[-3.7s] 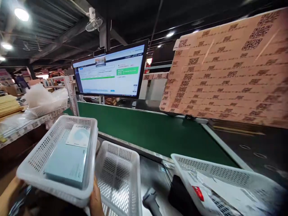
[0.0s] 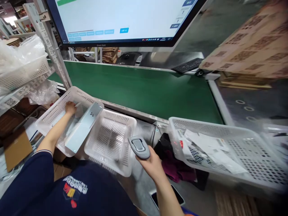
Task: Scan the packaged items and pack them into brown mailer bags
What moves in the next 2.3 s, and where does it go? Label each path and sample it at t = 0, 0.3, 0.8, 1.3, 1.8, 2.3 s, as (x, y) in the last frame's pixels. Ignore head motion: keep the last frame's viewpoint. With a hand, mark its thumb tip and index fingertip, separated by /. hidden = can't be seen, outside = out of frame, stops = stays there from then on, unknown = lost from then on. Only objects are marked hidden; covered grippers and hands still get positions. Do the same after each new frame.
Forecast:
gray handheld barcode scanner: (139, 147) (144, 151) (207, 209) (150, 181) (158, 168) (199, 156)
small white sachet: hidden (85, 104) (114, 133) (122, 148) (122, 146) hidden
large light blue product box: (84, 127) (84, 127) (84, 127) (84, 127) (88, 107) (118, 117)
left hand: (76, 107)/(76, 106) (82, 104)/(83, 102) (107, 143)/(111, 147) (107, 148)/(112, 142) (91, 107)/(83, 97) (111, 130)/(124, 132)
right hand: (136, 153)/(137, 148) (136, 153)/(137, 149) (144, 185)/(138, 165) (139, 178)/(133, 165) (138, 160)/(139, 154) (154, 150)/(153, 141)

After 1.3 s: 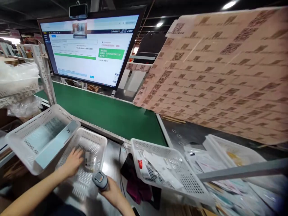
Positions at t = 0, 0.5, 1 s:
gray handheld barcode scanner: (100, 180) (103, 164) (112, 151)
large light blue product box: (58, 144) (67, 121) (89, 132)
left hand: (78, 162)/(83, 156) (69, 121)/(64, 112) (82, 142)/(91, 144)
right hand: (100, 190)/(97, 178) (98, 168)/(101, 165) (106, 156)/(108, 150)

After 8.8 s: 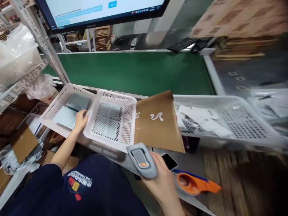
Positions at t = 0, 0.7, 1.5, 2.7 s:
gray handheld barcode scanner: (142, 160) (121, 153) (131, 143) (117, 142)
small white sachet with label: hidden (84, 119) (115, 130) (115, 130)
gray-blue product box: (78, 101) (78, 101) (79, 103) (115, 111)
left hand: (86, 117)/(86, 113) (85, 116)/(85, 115) (75, 96)/(73, 101) unknown
right hand: (137, 167)/(136, 154) (124, 160)/(119, 147) (131, 148)/(130, 140) (119, 148)/(113, 135)

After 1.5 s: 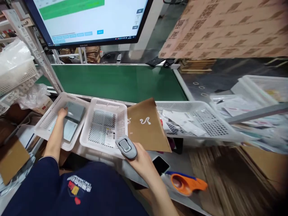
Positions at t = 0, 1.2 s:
gray handheld barcode scanner: (126, 147) (113, 147)
gray-blue product box: (74, 111) (109, 116)
right hand: (126, 152)/(125, 144) (116, 153)/(109, 140)

